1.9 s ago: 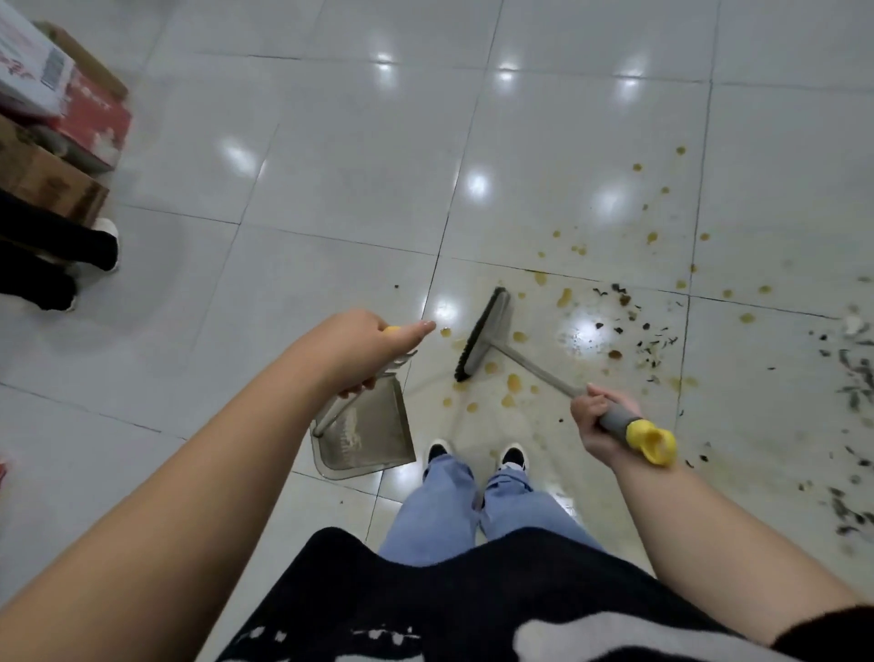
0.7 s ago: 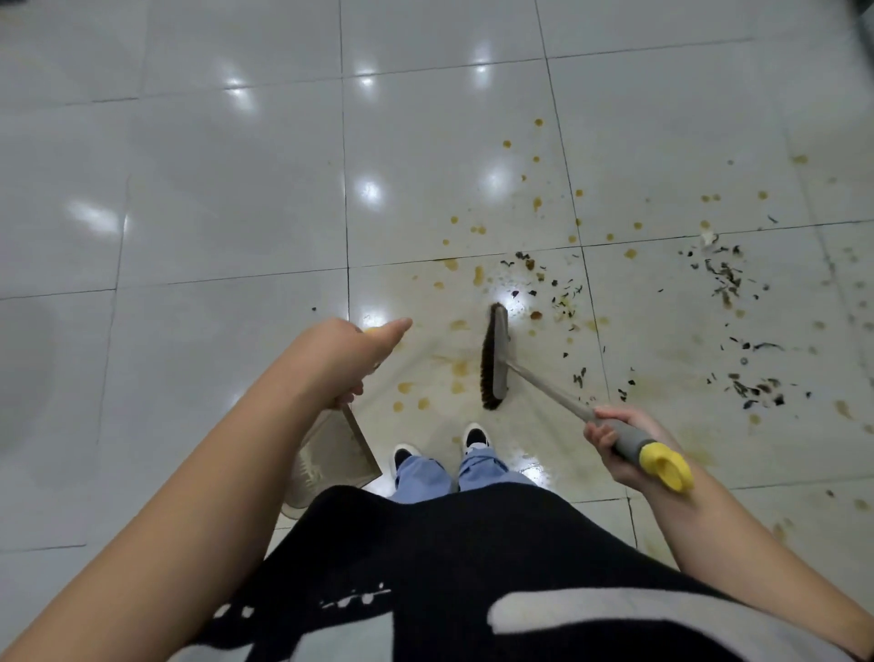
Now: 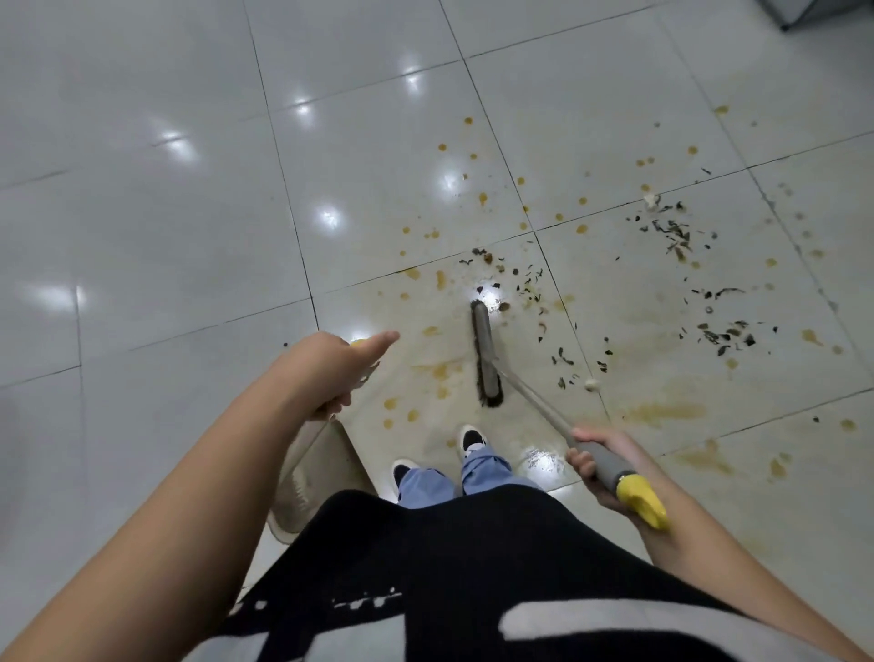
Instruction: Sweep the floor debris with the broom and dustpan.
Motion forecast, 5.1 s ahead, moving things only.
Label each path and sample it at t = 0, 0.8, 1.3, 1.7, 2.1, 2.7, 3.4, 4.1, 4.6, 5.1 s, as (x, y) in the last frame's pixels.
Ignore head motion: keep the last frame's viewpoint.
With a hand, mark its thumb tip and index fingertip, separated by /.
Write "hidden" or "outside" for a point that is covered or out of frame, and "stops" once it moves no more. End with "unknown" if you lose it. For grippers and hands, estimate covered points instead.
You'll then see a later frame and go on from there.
gray broom with yellow handle tip: (529, 396) (371, 313) (385, 151) (430, 114) (467, 149) (434, 119) (557, 165) (541, 159) (546, 186) (584, 173)
long-handled translucent gray dustpan: (320, 472) (206, 382) (238, 123) (269, 8) outside (320, 1) (420, 5) (407, 5) (409, 9) outside
dark shell scraps and debris: (516, 287) (516, 287) (516, 287) (516, 287) (470, 139) (468, 119) (571, 181) (572, 160) (573, 187) (590, 177)
left hand: (395, 332)/(354, 386) (127, 241)/(137, 301) outside/(213, 70) outside outside outside outside outside outside outside
right hand: (564, 436)/(567, 443) (406, 325)/(398, 331) (408, 170)/(401, 169) (466, 121)/(455, 114) (481, 158)/(476, 167) (453, 135)/(450, 135) (594, 187)/(584, 176) (563, 176)/(559, 174) (571, 213)/(556, 207) (602, 194)/(599, 187)

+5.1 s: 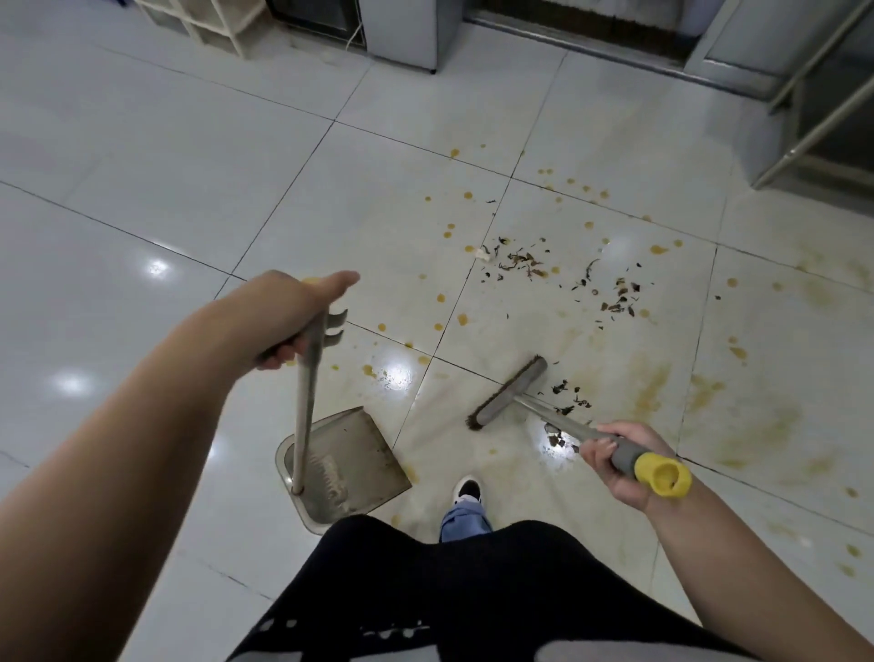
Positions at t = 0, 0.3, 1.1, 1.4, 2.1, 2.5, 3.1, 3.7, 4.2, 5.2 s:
gray broom with yellow handle tip: (553, 418) (534, 319) (471, 126) (493, 76) (514, 127) (523, 204) (506, 161) (566, 232) (553, 207) (584, 274)
long-handled translucent gray dustpan: (337, 461) (370, 355) (341, 63) (390, 34) (438, 7) (405, 47) (412, 63) (446, 60) (451, 86) (463, 92)
left hand: (359, 274)/(329, 332) (363, 161)/(331, 227) outside/(337, 2) outside/(392, 10) outside outside/(418, 23) (453, 7)/(415, 34) (497, 6)/(456, 36) (530, 38)/(488, 73) (551, 42)/(507, 66)
right hand: (589, 426)/(586, 429) (575, 331)/(575, 336) (496, 140)/(488, 141) (515, 88)/(507, 89) (529, 153)/(530, 158) (535, 236)/(536, 244) (513, 184)/(516, 192) (578, 273)/(580, 283) (562, 243)/(569, 254) (611, 313)/(610, 340)

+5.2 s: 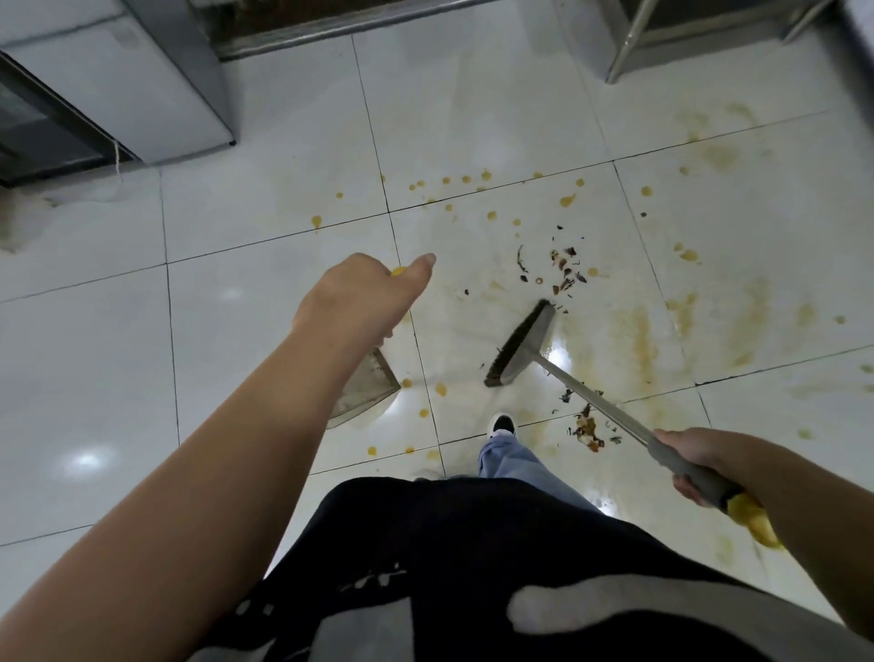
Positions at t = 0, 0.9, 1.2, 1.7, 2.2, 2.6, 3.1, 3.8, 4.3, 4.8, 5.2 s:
gray broom with yellow handle tip: (584, 393) (520, 330) (591, 425) (583, 446) (605, 252) (620, 161) (586, 131) (604, 249) (653, 341) (608, 244) (623, 287)
long-handled translucent gray dustpan: (363, 386) (401, 347) (374, 375) (349, 394) (454, 293) (512, 119) (476, 4) (521, 62) (573, 180) (561, 171) (553, 172)
dark shell scraps and debris: (589, 427) (540, 344) (591, 421) (583, 411) (581, 405) (581, 405) (581, 405) (576, 370) (612, 374) (634, 343) (634, 343)
left hand: (428, 250)/(391, 310) (466, 247)/(413, 296) (469, 266)/(414, 314) (471, 286)/(409, 334) (419, 88)/(383, 169) outside/(485, 6) outside outside/(539, 25) (667, 119)/(590, 148) (612, 93)/(541, 132) (609, 100)/(544, 140)
right hand: (648, 437)/(669, 475) (550, 366)/(564, 381) (636, 487)/(647, 508) (608, 519)/(615, 547) (633, 316)/(640, 343) (637, 205)/(646, 223) (600, 152)/(596, 157) (619, 299)/(618, 314) (670, 400)/(663, 425) (616, 278)/(618, 298) (648, 335)/(642, 372)

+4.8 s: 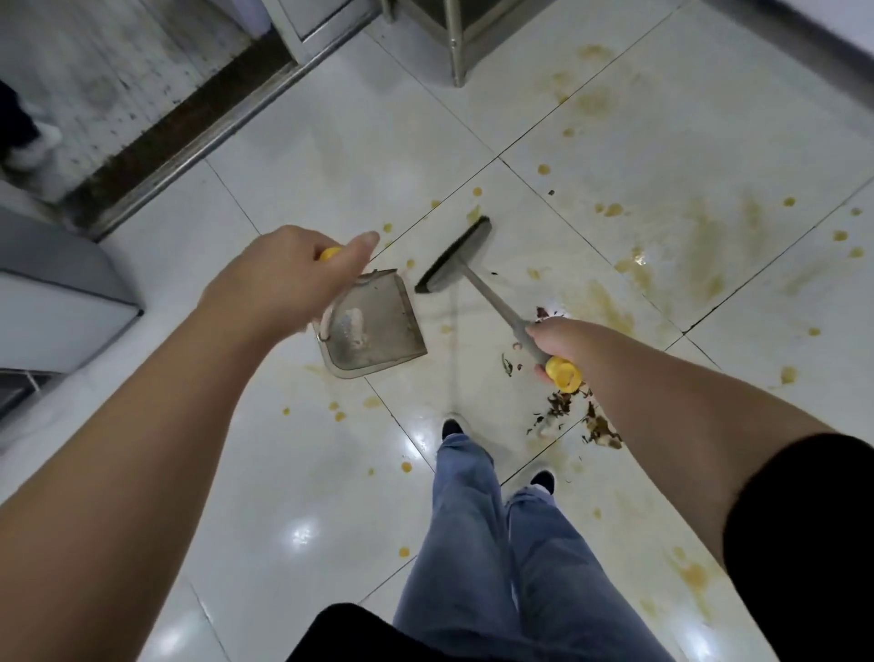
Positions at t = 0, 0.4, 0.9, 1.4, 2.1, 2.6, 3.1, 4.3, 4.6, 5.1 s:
gray broom with yellow handle tip: (497, 304) (535, 342) (589, 413) (612, 458) (576, 447) (646, 454) (617, 438) (686, 194) (654, 236) (686, 421)
long-handled translucent gray dustpan: (370, 322) (363, 327) (399, 355) (413, 367) (437, 395) (434, 407) (433, 326) (430, 146) (438, 131) (474, 240)
dark shell scraps and debris: (572, 412) (572, 412) (584, 417) (596, 427) (594, 414) (591, 418) (589, 407) (582, 404) stops
left hand: (373, 227)/(331, 286) (373, 237)/(341, 291) (468, 266)/(416, 307) (482, 276)/(416, 321) (528, 324)/(468, 339) (532, 309)/(459, 347) (593, 332)/(527, 325) (536, 71)/(466, 105) (559, 54)/(490, 100) (655, 254)/(578, 269)
right hand: (523, 337)/(535, 356) (584, 382)/(594, 432) (619, 485)/(625, 507) (649, 526)/(655, 550) (602, 487)/(615, 510) (701, 503)/(711, 526) (642, 488)/(646, 505) (678, 240)/(692, 245) (647, 299)/(652, 290) (745, 547)/(738, 474)

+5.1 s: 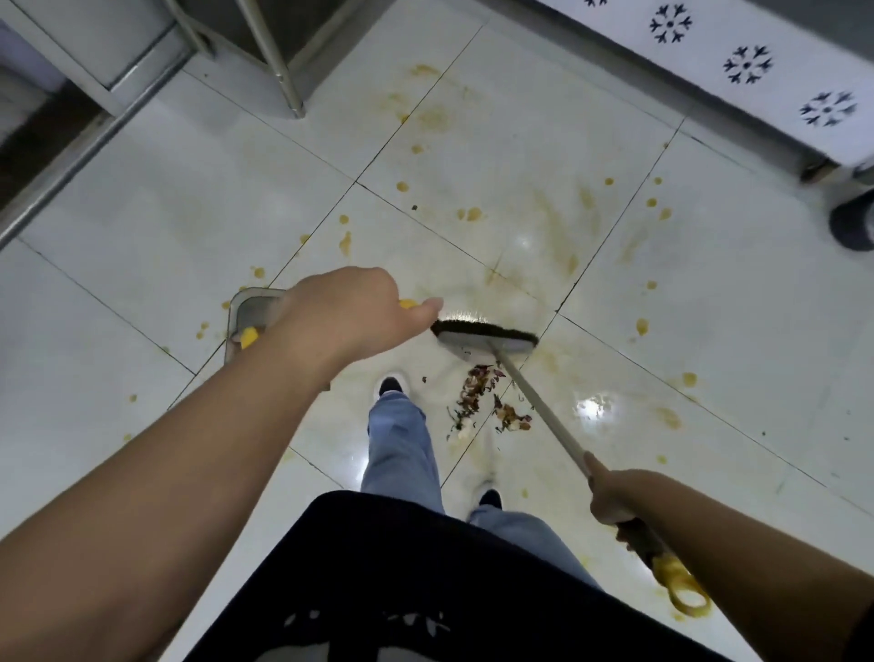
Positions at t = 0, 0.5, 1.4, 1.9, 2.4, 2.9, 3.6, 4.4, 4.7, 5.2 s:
gray broom with yellow handle tip: (541, 407) (613, 426) (573, 513) (508, 516) (587, 545) (641, 635) (557, 549) (566, 438) (532, 458) (503, 563)
long-handled translucent gray dustpan: (259, 322) (329, 471) (243, 591) outside outside outside (461, 589) (389, 515) (373, 503) (332, 549)
dark shell scraps and debris: (488, 399) (488, 399) (489, 439) (478, 483) (494, 544) (494, 544) (539, 539) (524, 537) (501, 537) (463, 648)
left hand: (438, 292)/(373, 323) (459, 490)/(412, 506) outside/(357, 642) outside outside outside (513, 661)/(463, 652) (467, 535)/(419, 530) (458, 547)/(405, 548) (396, 588)/(357, 571)
right hand: (600, 506)/(590, 440) (669, 513)/(652, 485) (643, 600)/(631, 563) (576, 568)/(571, 531) (653, 645)/(647, 608) outside (562, 570)/(563, 572) (558, 489)/(563, 490) (556, 527)/(552, 518) (551, 649)/outside

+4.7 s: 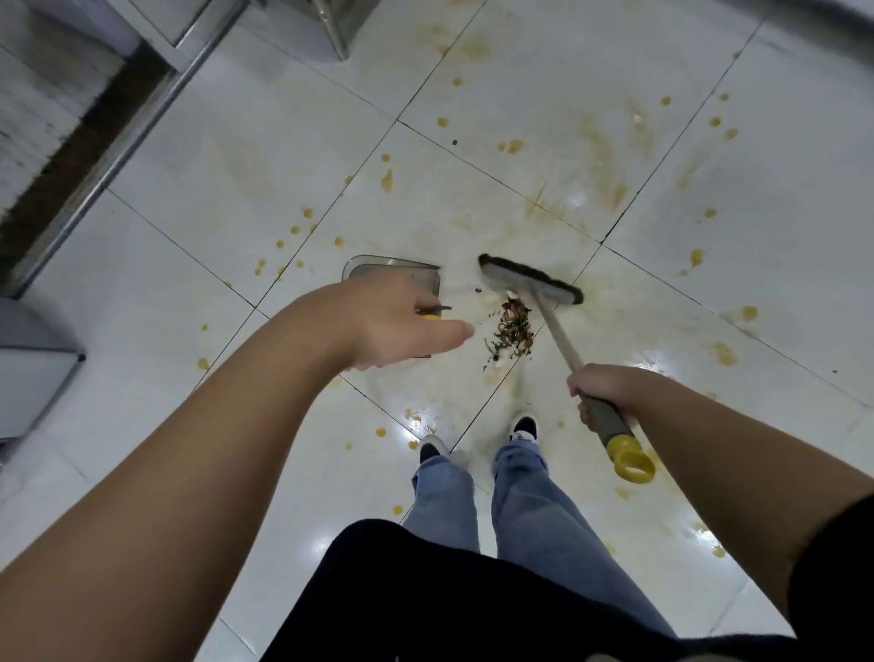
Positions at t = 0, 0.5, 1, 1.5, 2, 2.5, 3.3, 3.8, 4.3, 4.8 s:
gray broom with yellow handle tip: (559, 333) (525, 421) (534, 341) (531, 364) (553, 341) (541, 411) (567, 447) (573, 466) (585, 469) (506, 493)
long-handled translucent gray dustpan: (393, 287) (357, 321) (329, 335) (341, 333) (333, 348) (329, 358) (324, 375) (349, 380) (344, 378) (194, 428)
dark shell scraps and debris: (511, 330) (468, 396) (443, 379) (443, 379) (443, 379) (473, 378) (490, 366) (499, 360) stops
left hand: (468, 322)/(423, 340) (410, 346)/(380, 355) (374, 337)/(353, 352) (384, 336)/(364, 351) (377, 332)/(341, 348) (373, 338)/(340, 364) (369, 347)/(343, 366) (420, 373)/(378, 393) (356, 257)/(335, 305) (197, 245)/(204, 303)
right hand: (579, 393)/(577, 391) (569, 496)/(571, 508) (553, 411)/(558, 416) (554, 414)/(558, 412) (586, 393)/(583, 396) (580, 460)/(583, 459) (597, 480)/(598, 504) (577, 481)/(573, 499) (595, 499)/(595, 517) (537, 519)/(521, 535)

